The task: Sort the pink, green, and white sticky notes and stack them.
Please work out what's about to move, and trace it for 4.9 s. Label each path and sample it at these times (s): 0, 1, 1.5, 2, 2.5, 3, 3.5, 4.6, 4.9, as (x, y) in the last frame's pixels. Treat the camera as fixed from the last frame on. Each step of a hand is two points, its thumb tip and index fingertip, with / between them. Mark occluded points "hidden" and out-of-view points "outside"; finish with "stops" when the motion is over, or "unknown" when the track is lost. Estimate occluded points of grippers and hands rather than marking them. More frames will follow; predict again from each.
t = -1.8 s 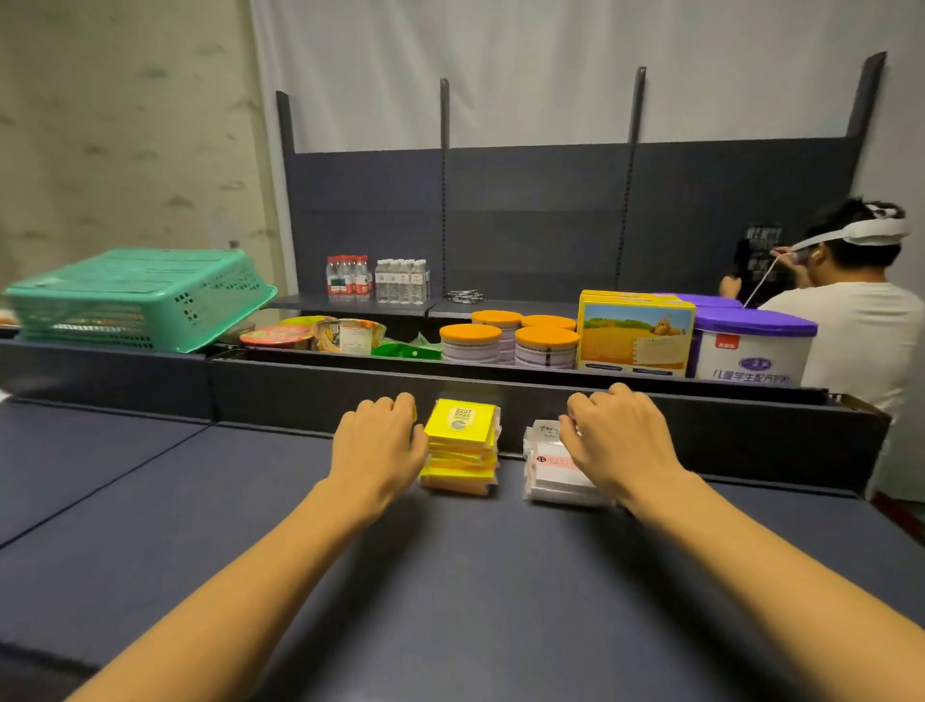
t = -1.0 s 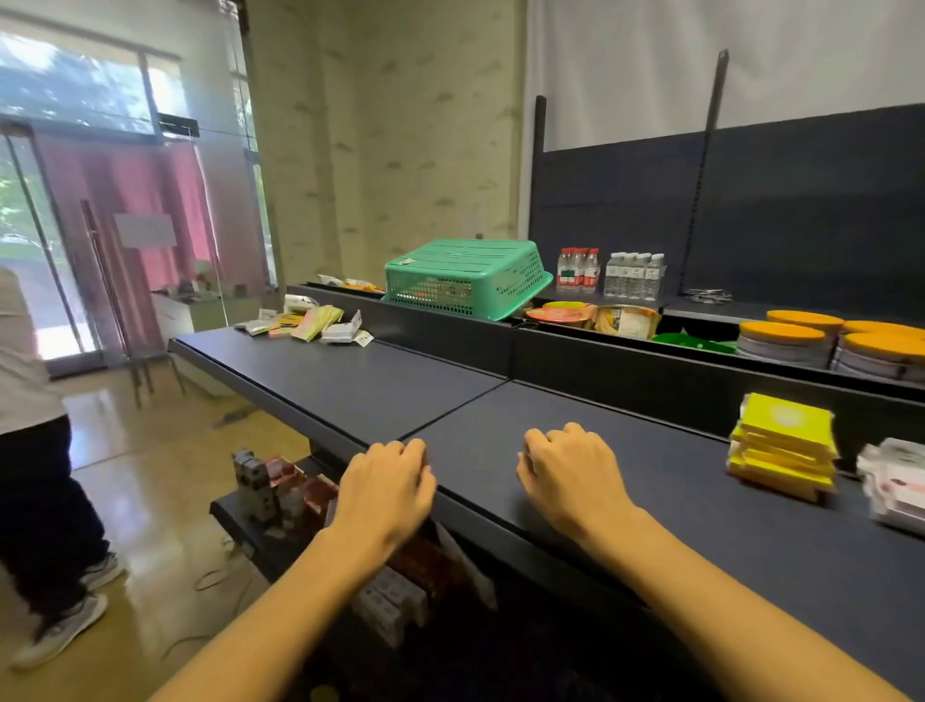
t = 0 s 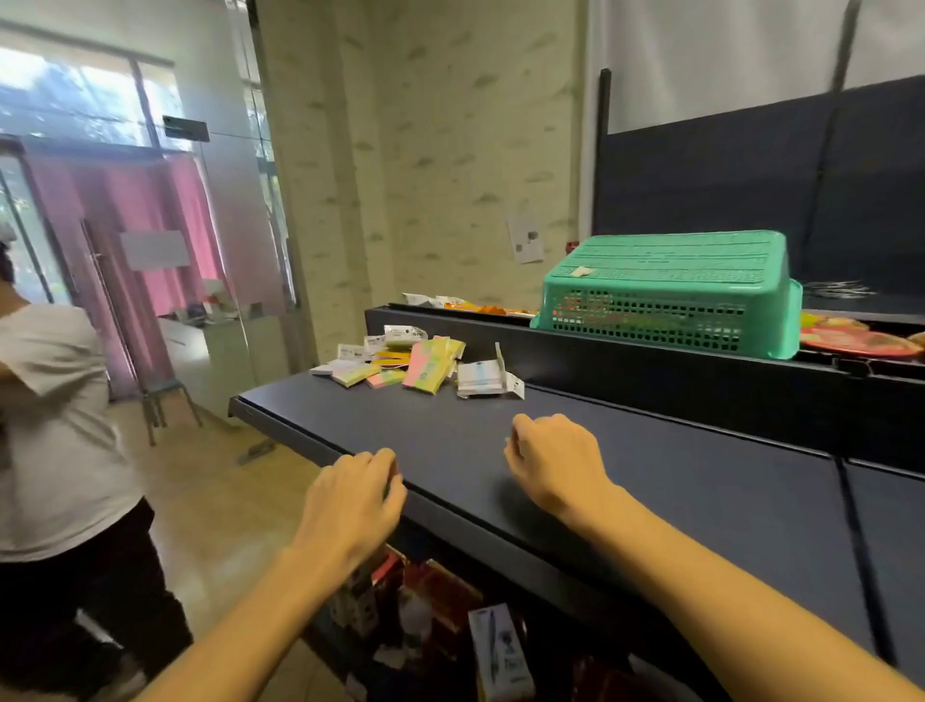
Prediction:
pink and green sticky note pack: (426, 371) (426, 371) (426, 371) (424, 373) (410, 364) (408, 361) (405, 362) (423, 354) (454, 371)
white sticky note pack: (480, 373) (480, 373) (480, 373) (480, 373) (480, 373) (480, 373) (477, 371) (491, 378) (521, 404)
left hand: (403, 466)/(392, 474) (398, 374)/(400, 375) (419, 361)/(414, 358) (420, 363)/(417, 349) (404, 355)/(395, 353) (392, 348)/(394, 347) (389, 348)/(392, 346) (402, 338)/(410, 344) (434, 352)/(440, 360)
right hand: (511, 431)/(524, 439) (466, 408)/(456, 405) (472, 399)/(468, 397) (471, 367)/(474, 376) (473, 370)/(478, 380) (484, 370)/(502, 381) (460, 369)/(499, 381) (500, 369)/(500, 375) (535, 396)/(534, 402)

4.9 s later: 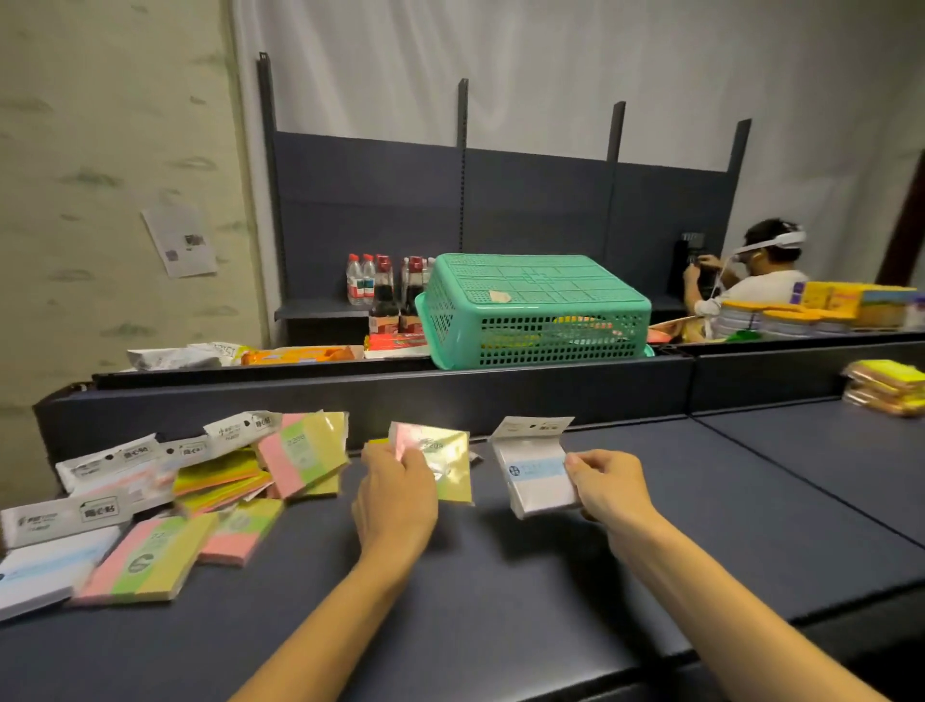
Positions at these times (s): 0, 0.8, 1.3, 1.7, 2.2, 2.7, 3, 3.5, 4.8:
pink and green sticky note pack: (432, 462) (798, 502) (880, 435) (909, 402) outside outside outside outside outside
white sticky note pack: (535, 469) (908, 523) outside outside outside outside outside stops
left hand: (403, 444)/(400, 454) (773, 487)/(762, 495) (862, 420)/(850, 430) (895, 387)/(885, 397) outside outside outside outside outside
right hand: (568, 453)/(560, 460) outside/(910, 502) outside outside outside outside outside outside outside

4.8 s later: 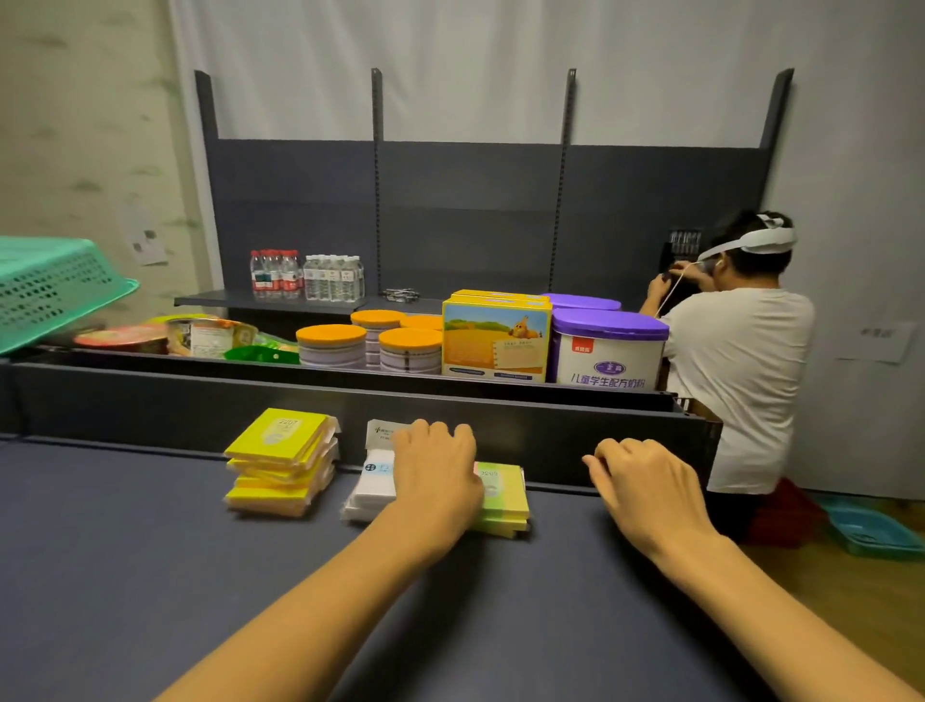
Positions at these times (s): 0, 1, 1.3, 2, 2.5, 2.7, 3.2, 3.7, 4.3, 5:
left hand: (475, 463)/(463, 441) outside outside outside outside outside outside outside outside outside
right hand: (582, 451)/(592, 455) (60, 553)/(66, 538) outside outside outside outside outside outside outside outside

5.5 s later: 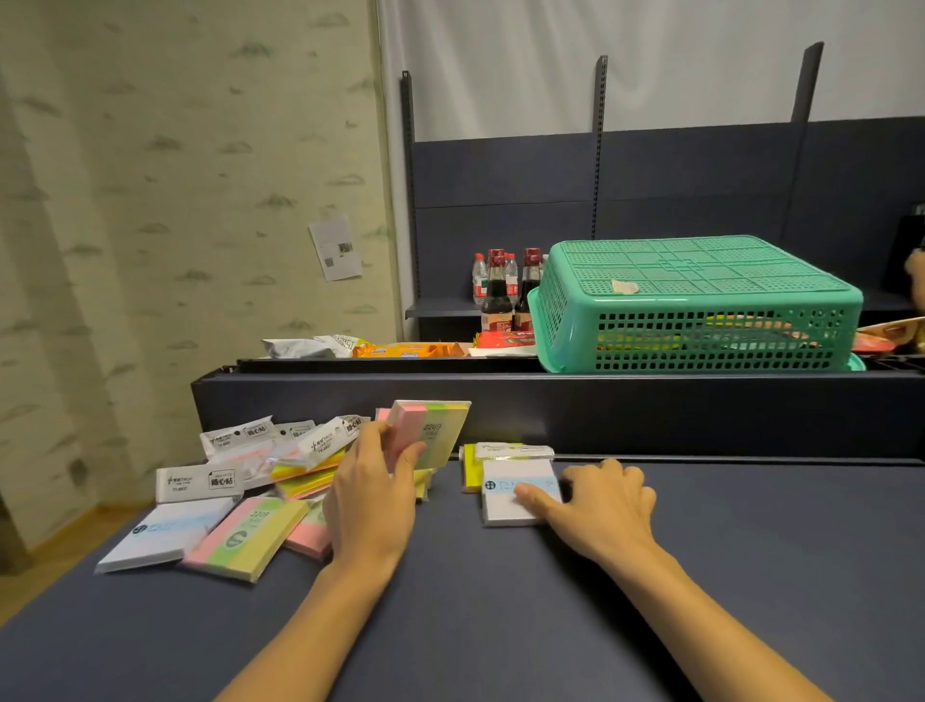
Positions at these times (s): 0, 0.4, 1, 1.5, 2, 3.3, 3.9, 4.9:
pink and green sticky note pack: (425, 433) (420, 433) (470, 456) (645, 533) outside outside outside outside
white sticky note pack: (519, 488) (517, 463) (585, 451) (848, 586) outside outside outside outside
left hand: (416, 441)/(393, 427) (414, 439)/(388, 428) (450, 449)/(447, 460) (622, 520)/(607, 522) outside outside outside outside
right hand: (519, 479)/(558, 493) (524, 463)/(553, 454) (599, 453)/(615, 454) outside outside outside outside outside

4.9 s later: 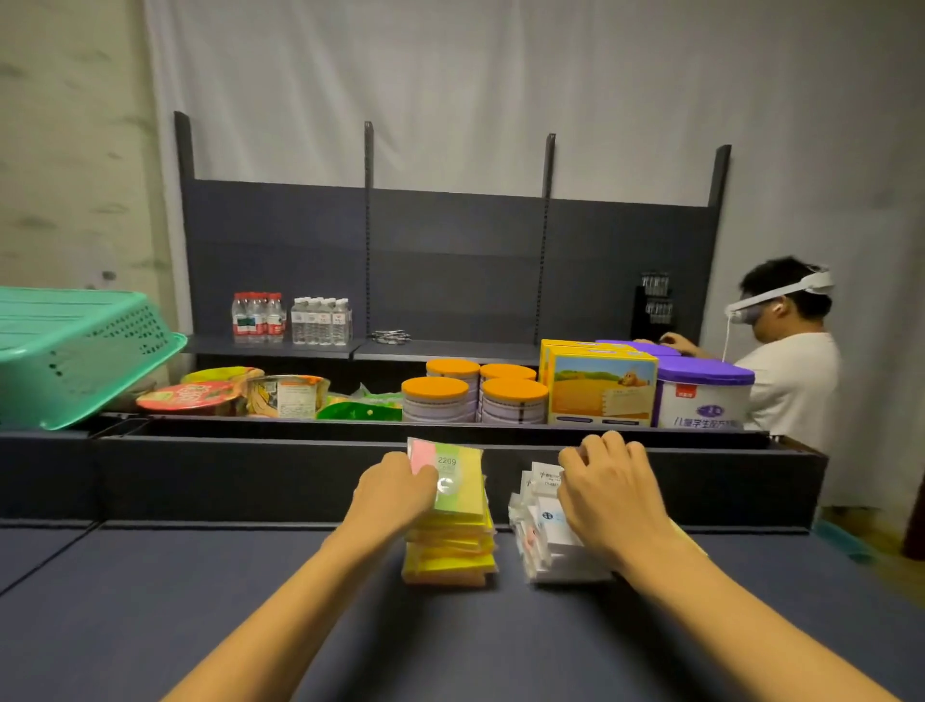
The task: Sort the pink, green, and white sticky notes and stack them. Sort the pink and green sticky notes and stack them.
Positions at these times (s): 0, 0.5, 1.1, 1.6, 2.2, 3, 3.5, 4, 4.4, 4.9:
pink and green sticky note pack: (445, 476) (461, 487) (473, 494) (477, 474) (587, 455) (677, 527) (660, 533) (660, 533) hidden hidden
left hand: (423, 466)/(408, 475) (433, 452)/(420, 450) (446, 472)/(418, 505) (476, 464)/(438, 451) (561, 439)/(539, 444) (643, 517)/(631, 494) (564, 510)/(550, 500) (228, 685)/outside unknown
right hand: (576, 505)/(584, 485) (605, 501)/(619, 492) (623, 540)/(637, 525) (644, 509)/(650, 498) (726, 481)/(717, 473) (744, 489)/(732, 482) (671, 482)/(665, 479) (408, 601)/(422, 585) outside outside

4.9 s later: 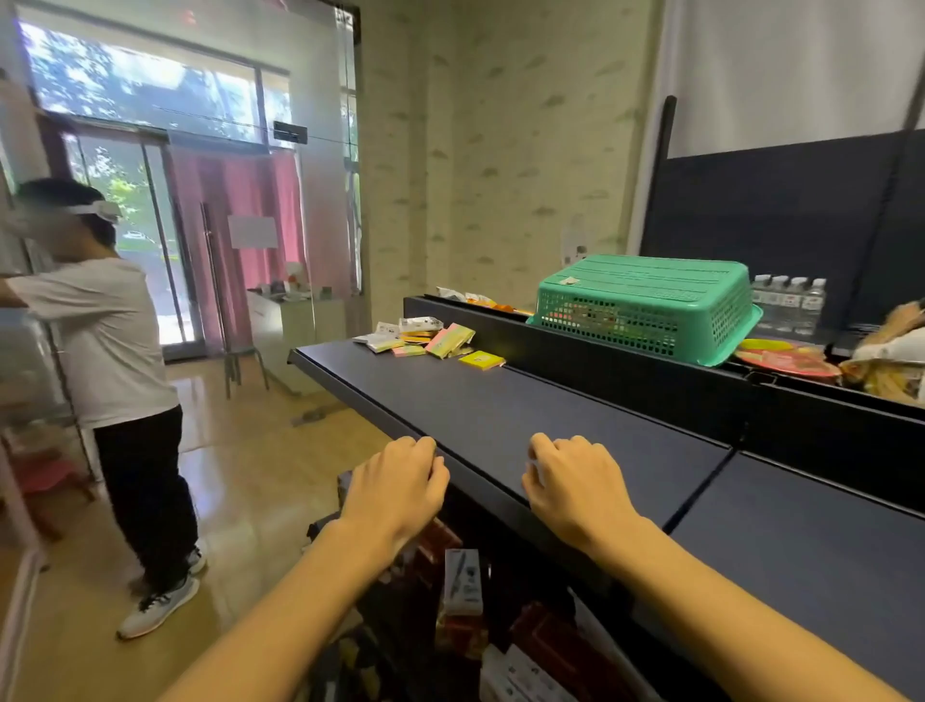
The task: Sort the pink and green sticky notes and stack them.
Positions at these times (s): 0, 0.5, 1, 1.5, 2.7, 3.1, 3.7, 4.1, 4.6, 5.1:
pink and green sticky note pack: (384, 344) (384, 344) (384, 344) (384, 344) (381, 332) (392, 307) (395, 309) stops
left hand: (444, 449)/(427, 468) (374, 360)/(362, 372) (346, 341)/(342, 349) (373, 336)/(372, 338) (380, 328)/(383, 325) (391, 308)/(391, 307) (395, 308)/(394, 307) (395, 311)/(394, 307) (396, 312)/(398, 310) (390, 311)/(391, 314)
right hand: (531, 457)/(539, 459) (431, 371)/(438, 372) (404, 347)/(414, 347) (425, 345)/(434, 349) (430, 338)/(434, 344) (439, 334)/(448, 337) (432, 337)/(456, 331) (442, 337)/(459, 331) (437, 334)/(460, 322) (432, 327)/(443, 317)

